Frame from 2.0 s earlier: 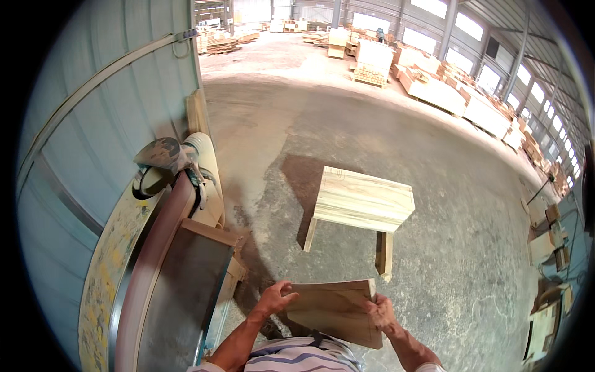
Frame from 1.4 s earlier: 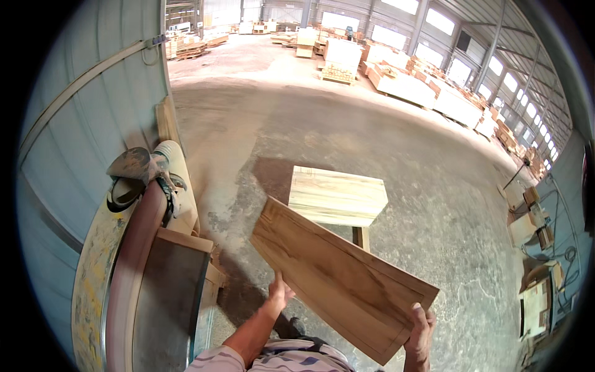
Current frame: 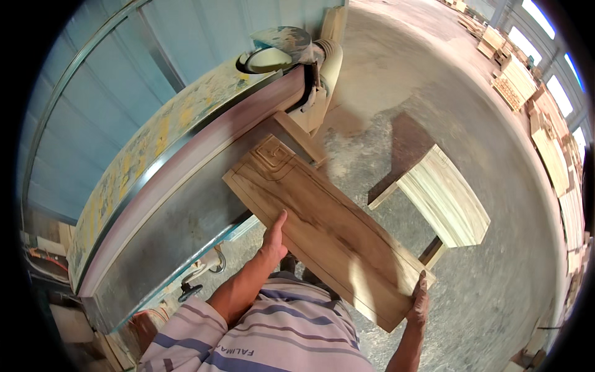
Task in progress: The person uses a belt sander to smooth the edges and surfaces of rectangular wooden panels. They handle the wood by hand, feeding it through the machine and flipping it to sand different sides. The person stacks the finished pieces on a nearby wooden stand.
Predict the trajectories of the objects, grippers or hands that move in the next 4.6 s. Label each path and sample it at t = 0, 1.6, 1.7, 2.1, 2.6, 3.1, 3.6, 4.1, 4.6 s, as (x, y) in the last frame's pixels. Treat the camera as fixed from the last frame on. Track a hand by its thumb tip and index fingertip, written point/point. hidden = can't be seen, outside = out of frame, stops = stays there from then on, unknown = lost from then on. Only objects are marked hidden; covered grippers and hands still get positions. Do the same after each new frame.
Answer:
carved wooden panel: (325, 231) (309, 206) stops
left hand: (284, 213)/(289, 212) (283, 198)/(285, 201) (283, 197)/(285, 201) (283, 198)/(286, 201) (282, 198)/(285, 201) (283, 198)/(284, 201) (288, 205)/(289, 207) (281, 199)/(284, 203) (281, 200)/(285, 202)
right hand: (426, 277)/(418, 271) (401, 268)/(391, 261) (400, 267)/(391, 262) (400, 267)/(390, 262) (400, 266)/(392, 261) (401, 270)/(393, 261) (404, 274)/(397, 267) (401, 267)/(391, 260) (399, 270)/(391, 263)

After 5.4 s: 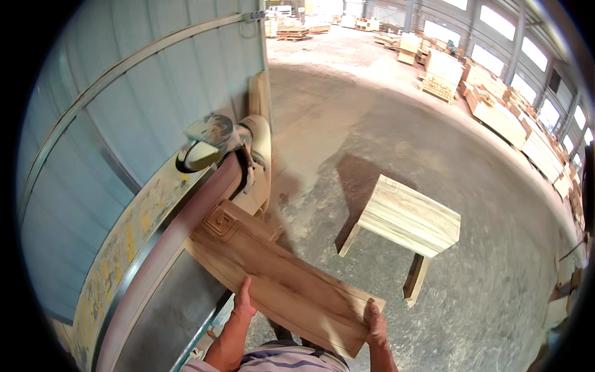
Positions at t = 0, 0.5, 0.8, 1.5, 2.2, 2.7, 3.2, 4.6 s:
carved wooden panel: (284, 281) (287, 261) (300, 226) (359, 298) (335, 312) (339, 309) (332, 298) (294, 297)
left hand: (248, 278)/(254, 277) (244, 263)/(257, 258) (231, 218)/(239, 206) (312, 312)/(311, 299) (296, 318)/(299, 306) (301, 318)/(300, 310) (295, 310)/(296, 297) (248, 283)/(253, 281)
right hand: (376, 306)/(368, 304) (400, 303)/(385, 306) (399, 309)/(388, 298) (432, 301)/(407, 282) (402, 306)/(391, 295) (333, 329)/(350, 310) (401, 321)/(415, 316) (405, 313)/(399, 309)

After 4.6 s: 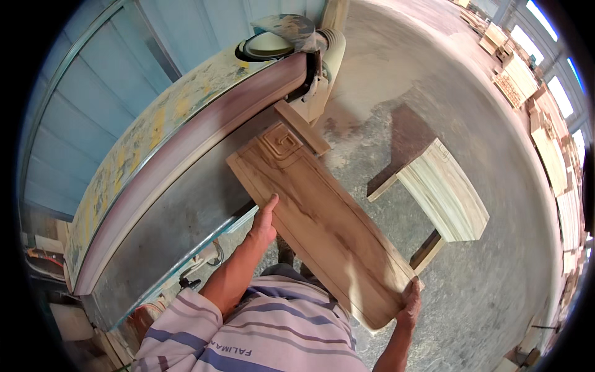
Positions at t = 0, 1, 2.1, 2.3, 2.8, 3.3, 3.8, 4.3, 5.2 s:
carved wooden panel: (321, 226) (309, 202) (313, 205) (315, 207) (309, 203) (310, 204) (310, 206) (315, 209) (356, 162)
left hand: (276, 196)/(280, 195) (285, 193)/(285, 197) (287, 196)/(286, 197) (293, 201)/(291, 203) (284, 193)/(284, 195) (281, 194)/(283, 196) (282, 194)/(285, 194) (279, 192)/(284, 193) (306, 153)/(312, 144)
right hand: (418, 284)/(412, 277) (405, 264)/(396, 257) (406, 271)/(399, 261) (408, 276)/(402, 267) (404, 268)/(395, 259) (404, 266)/(393, 261) (401, 266)/(392, 263) (394, 265)/(388, 263) (419, 269)/(406, 257)

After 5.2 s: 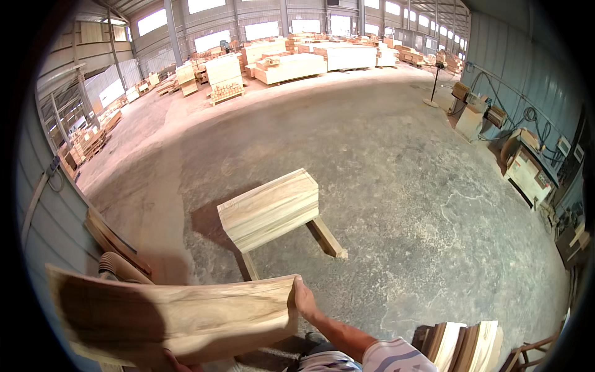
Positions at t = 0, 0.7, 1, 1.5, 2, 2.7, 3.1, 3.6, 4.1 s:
carved wooden panel: (181, 319) (223, 309) (243, 329) (243, 342) (215, 320) (195, 291) (234, 285) (268, 256) (279, 232)
left hand: (164, 351)/(165, 339) (226, 348)/(217, 342) (238, 362)/(229, 357) (246, 369)/(237, 360) (219, 360)/(208, 352) (115, 330)/(114, 311) (115, 289)/(120, 280) (167, 246)/(168, 245) (194, 223)/(194, 225)
right hand: (300, 280)/(291, 286) (314, 283)/(310, 283) (281, 309)/(285, 284) (256, 333)/(243, 308) (322, 305)/(325, 303) (339, 295)/(324, 294) (362, 283)/(350, 284) (385, 260)/(382, 270) (374, 228)/(373, 238)

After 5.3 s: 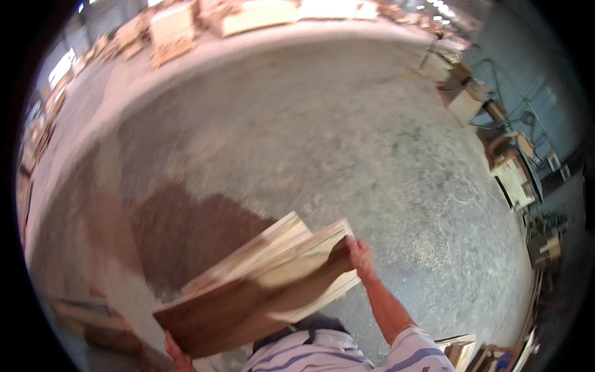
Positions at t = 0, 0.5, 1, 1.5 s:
carved wooden panel: (262, 296) (258, 303) (245, 278) (244, 277)
left hand: (166, 331)/(171, 327) (183, 345)/(185, 343) (187, 315)/(189, 318) (187, 309)/(188, 315)
right hand: (351, 240)/(350, 245) (338, 233)/(339, 233) (316, 209)/(319, 212) (315, 213)/(318, 216)

